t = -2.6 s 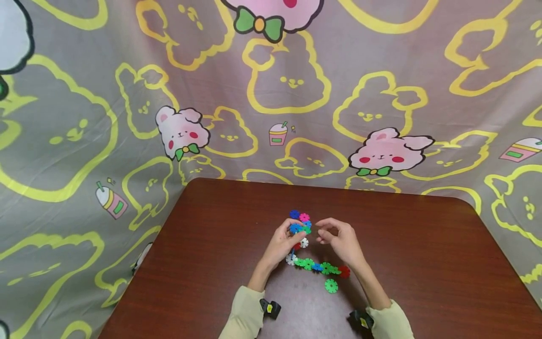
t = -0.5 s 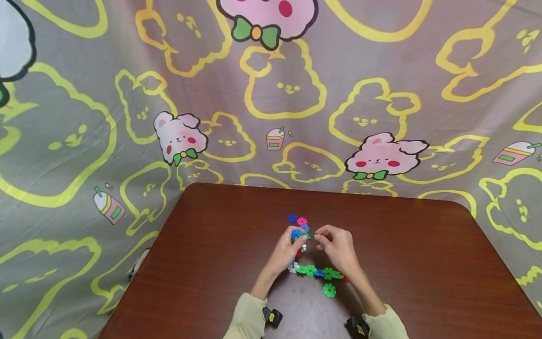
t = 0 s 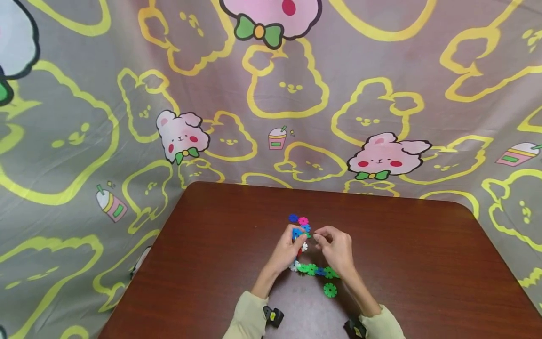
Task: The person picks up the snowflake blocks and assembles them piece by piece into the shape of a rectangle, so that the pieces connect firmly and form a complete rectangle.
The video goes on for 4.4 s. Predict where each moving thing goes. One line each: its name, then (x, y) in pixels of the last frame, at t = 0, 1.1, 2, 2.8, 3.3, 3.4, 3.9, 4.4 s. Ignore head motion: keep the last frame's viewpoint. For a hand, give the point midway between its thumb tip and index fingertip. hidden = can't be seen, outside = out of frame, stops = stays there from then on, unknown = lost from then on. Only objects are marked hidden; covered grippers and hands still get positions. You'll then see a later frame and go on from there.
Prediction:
pink snowflake block: (303, 221) (303, 221) (303, 221) (305, 222) (313, 222) (318, 223) (323, 234) (323, 232)
right hand: (315, 235) (317, 229) (313, 222) (307, 222) (313, 221) (318, 223) (325, 233) (326, 234)

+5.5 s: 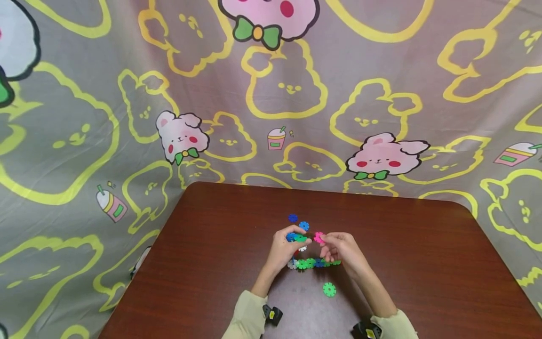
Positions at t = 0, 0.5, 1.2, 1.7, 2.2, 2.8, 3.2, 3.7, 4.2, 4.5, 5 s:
light blue snowflake block: (304, 226) (304, 226) (304, 226) (305, 225) (315, 226) (323, 232) (324, 232) stops
right hand: (320, 242) (319, 244) (315, 226) (306, 226) (317, 225) (325, 230) stops

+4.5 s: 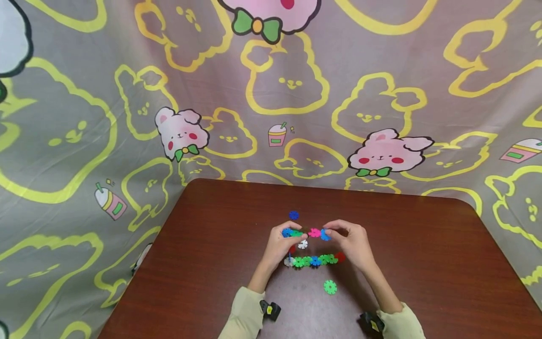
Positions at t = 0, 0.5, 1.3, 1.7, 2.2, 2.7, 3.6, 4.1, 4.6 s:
multicolored snowflake block assembly: (302, 257) (302, 257) (296, 254) (290, 252) (291, 252) (292, 252) (296, 254) stops
brown snowflake block: (307, 233) (308, 234) (298, 228) (289, 224) (290, 225) (292, 226) (298, 229) (301, 231) (302, 232)
pink snowflake block: (315, 233) (316, 234) (306, 228) (297, 224) (297, 225) (299, 226) (307, 230) (309, 232) (310, 233)
light blue snowflake block: (325, 234) (325, 235) (316, 228) (306, 223) (307, 225) (310, 226) (316, 229) (319, 231) (320, 233)
green snowflake block: (330, 287) (330, 287) (330, 287) (330, 287) (337, 245) (339, 245) (333, 231) (330, 235) (332, 238)
left hand: (305, 234) (307, 235) (297, 230) (289, 226) (289, 227) (291, 227) (298, 231) (300, 232) (301, 233)
right hand: (325, 231) (325, 231) (326, 232) (326, 265) (337, 252) (339, 246) (334, 230) stops

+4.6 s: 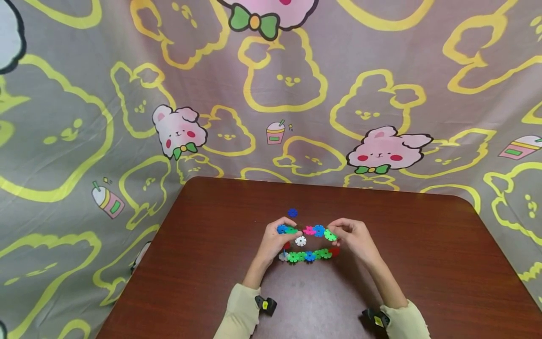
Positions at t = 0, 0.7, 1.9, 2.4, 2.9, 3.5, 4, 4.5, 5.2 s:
pink snowflake block: (309, 231) (312, 234) (314, 236) (314, 230) (316, 232) (313, 228) (305, 231) (293, 232) (286, 230)
light blue snowflake block: (318, 231) (322, 236) (323, 237) (324, 231) (325, 233) (322, 228) (314, 230) (304, 232) (296, 227)
green snowflake block: (330, 235) (333, 240) (331, 240) (332, 234) (331, 236) (331, 228) (322, 232) (312, 233) (305, 226)
right hand: (329, 229) (329, 235) (329, 231) (333, 225) (332, 226) (328, 223) (321, 226) (317, 228) (301, 237)

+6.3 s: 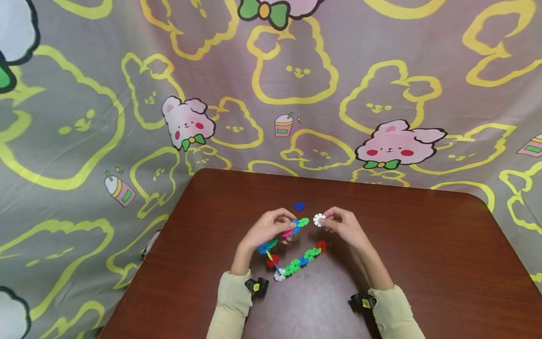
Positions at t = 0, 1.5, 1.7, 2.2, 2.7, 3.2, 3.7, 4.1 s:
left hand: (297, 225) (305, 225) (307, 226) stops

